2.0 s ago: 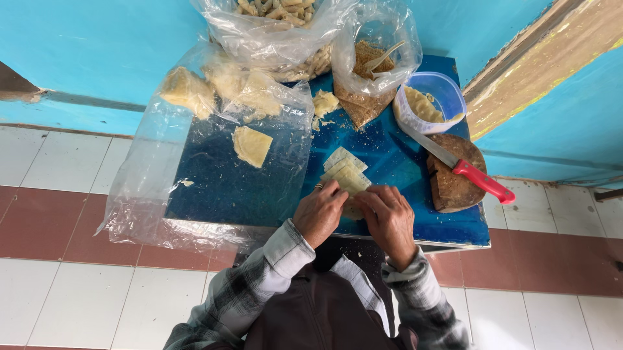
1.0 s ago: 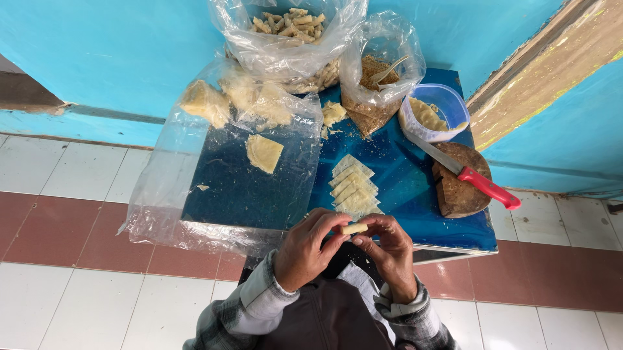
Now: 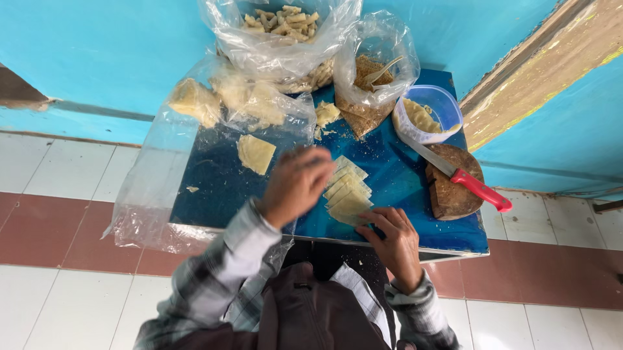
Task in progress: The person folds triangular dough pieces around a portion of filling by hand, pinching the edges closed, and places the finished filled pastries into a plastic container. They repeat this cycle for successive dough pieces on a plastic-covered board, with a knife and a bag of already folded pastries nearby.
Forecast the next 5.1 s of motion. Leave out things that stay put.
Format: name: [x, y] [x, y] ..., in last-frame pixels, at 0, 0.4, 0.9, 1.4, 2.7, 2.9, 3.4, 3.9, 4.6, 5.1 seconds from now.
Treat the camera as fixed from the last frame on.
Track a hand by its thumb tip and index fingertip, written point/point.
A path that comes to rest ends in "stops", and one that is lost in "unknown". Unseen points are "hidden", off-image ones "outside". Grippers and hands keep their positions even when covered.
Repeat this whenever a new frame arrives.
thin triangular dough wrapper: [350, 209] [348, 199] [355, 183] [349, 193] [350, 210] stops
long cream plastic spoon: [382, 71] [382, 71] [382, 71] [382, 71] [382, 71] [382, 71] [382, 71] [375, 65] [374, 56] [375, 45]
left hand: [330, 176]/[332, 169] [340, 211]/[338, 204] [345, 175]/[342, 174] [338, 196]/[339, 194] [320, 220]/[324, 215] [319, 222]/[322, 218] [315, 219]/[319, 211] [314, 211]/[319, 204] stops
right hand: [361, 227]/[363, 213] [362, 203]/[365, 199] [373, 183]/[367, 175] [367, 203]/[363, 197] [394, 140]/[396, 129] [367, 207]/[342, 199] [375, 63]/[379, 61] [371, 64]/[371, 58] [378, 32]/[368, 41] [369, 72]/[375, 70]

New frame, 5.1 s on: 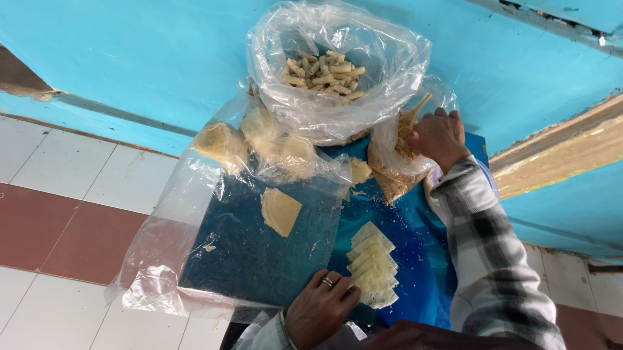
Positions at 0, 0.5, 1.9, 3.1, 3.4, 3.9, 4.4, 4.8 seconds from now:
small translucent plastic spoon: [408, 145] [405, 143] [384, 299] [414, 276] [436, 155] [406, 154] stops
left hand: [347, 303]/[354, 294] [349, 304]/[356, 296] [377, 322]/[375, 309] [375, 316]/[375, 309] [363, 312]/[365, 307] [360, 313]/[356, 311] [363, 309]/[361, 312] [382, 327]/[381, 318]
right hand: [413, 142]/[419, 140] [417, 137]/[414, 139] [414, 325]/[410, 314] [445, 304]/[442, 301] [464, 180]/[459, 172] [402, 321]/[413, 317] [398, 318]/[407, 314] [391, 327]/[399, 316]

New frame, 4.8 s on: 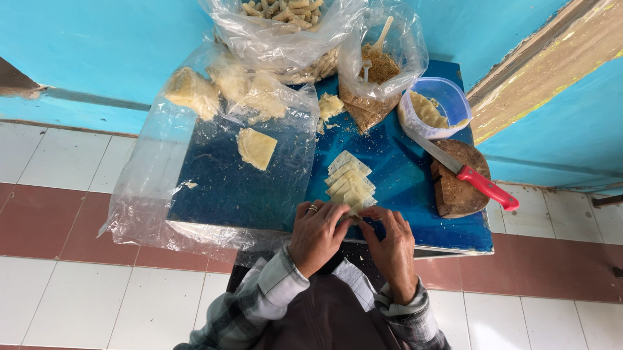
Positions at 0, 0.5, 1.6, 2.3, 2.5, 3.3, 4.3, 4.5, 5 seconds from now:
thin triangular dough wrapper: [353, 215] [351, 209] [353, 200] [353, 194] [353, 192] [354, 185] [363, 174] [367, 178] hidden
thin triangular dough wrapper: hidden hidden hidden hidden hidden [354, 203] [355, 190] [359, 199] [362, 209]
left hand: [349, 220]/[347, 211] [342, 214]/[346, 211] [346, 213]/[347, 208] [349, 208]/[349, 200] [344, 200]/[345, 201] [345, 197]/[349, 187] [357, 173]/[360, 167] [360, 178]/[363, 170] [353, 103]/[351, 71]
right hand: [360, 223]/[366, 211] [357, 228]/[357, 213] [355, 209]/[358, 203] [355, 201]/[359, 198] [361, 202]/[363, 193] [361, 193]/[360, 188] [361, 197]/[369, 173] [365, 200]/[368, 194] [372, 207]/[372, 203]

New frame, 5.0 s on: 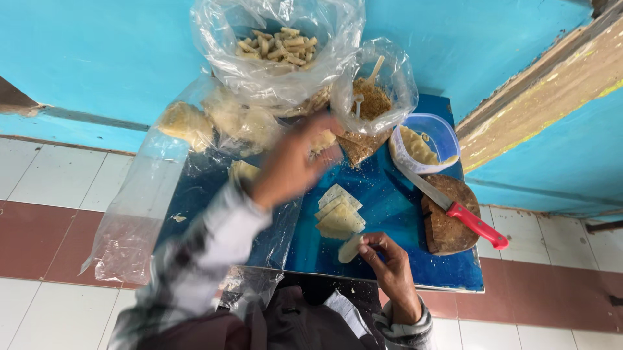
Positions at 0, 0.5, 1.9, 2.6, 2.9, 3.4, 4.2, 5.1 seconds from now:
thin triangular dough wrapper: [350, 249] [341, 240] stops
small translucent plastic spoon: [358, 104] [358, 104] [358, 104] [358, 104] [362, 102] [368, 99] [347, 241] [357, 242]
left hand: [339, 155]/[338, 123] [333, 252]/[334, 219] [314, 242]/[313, 234] [313, 239]/[312, 236] [310, 236]/[310, 232] [311, 237]/[311, 233] [330, 252]/[328, 224] [329, 260]/[330, 242]
right hand: [361, 248]/[360, 244] [351, 244]/[354, 229] [389, 195]/[375, 170] [361, 99]/[368, 102] [364, 92]/[368, 88] [379, 92]/[376, 93] [367, 242]/[363, 239] [382, 251]/[379, 245]

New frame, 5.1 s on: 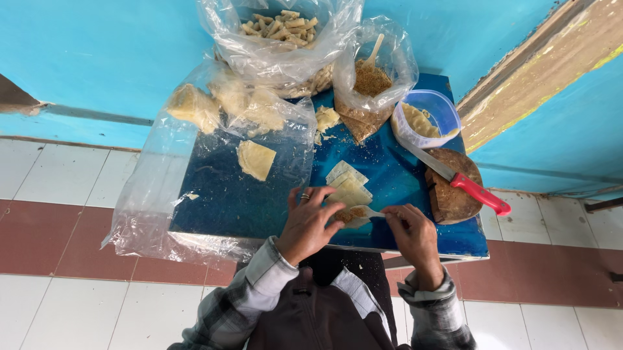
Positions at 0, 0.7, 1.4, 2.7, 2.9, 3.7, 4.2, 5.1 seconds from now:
thin triangular dough wrapper: [354, 214] [354, 214] [346, 213] [346, 204] [346, 205] [347, 199] [346, 198] [347, 190]
small translucent plastic spoon: [365, 212] [357, 87] [357, 87] [357, 87] hidden hidden hidden hidden
left hand: [340, 225]/[340, 208] [332, 218]/[334, 210] [328, 213]/[325, 212] [342, 207]/[339, 203] [342, 206]/[340, 201] [340, 207]/[341, 201] [336, 203]/[339, 196] [335, 199]/[343, 187]
right hand: [390, 216]/[387, 211] [378, 64]/[383, 45] [362, 217]/[368, 214] [348, 213]/[352, 206] [347, 218]/[350, 210] [348, 207]/[350, 201] [351, 204]/[349, 201] [353, 197]/[351, 191]

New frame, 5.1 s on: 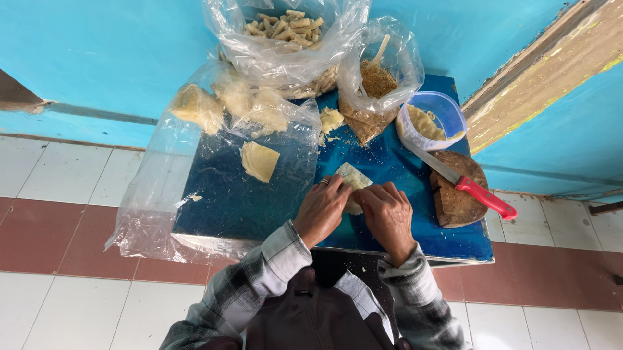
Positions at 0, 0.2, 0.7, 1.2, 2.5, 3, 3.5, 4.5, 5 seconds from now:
thin triangular dough wrapper: [351, 192] [355, 187] [355, 157] hidden hidden hidden hidden hidden hidden
small translucent plastic spoon: hidden hidden hidden hidden hidden [362, 78] [377, 74] [381, 74] [391, 95]
left hand: [339, 202]/[348, 190] [343, 200]/[349, 189] [348, 165]/[338, 167] [352, 185]/[345, 189] [323, 194]/[317, 186] [327, 198]/[323, 194] [333, 203]/[322, 197] [333, 201]/[324, 198] [336, 206]/[326, 202]
right hand: [358, 200]/[357, 195] [362, 199]/[360, 187] [386, 214]/[386, 196] [371, 211]/[369, 201] [361, 74]/[364, 69] [378, 82]/[378, 85] [393, 75]/[393, 76] [394, 76]/[394, 76] [402, 80]/[402, 81]

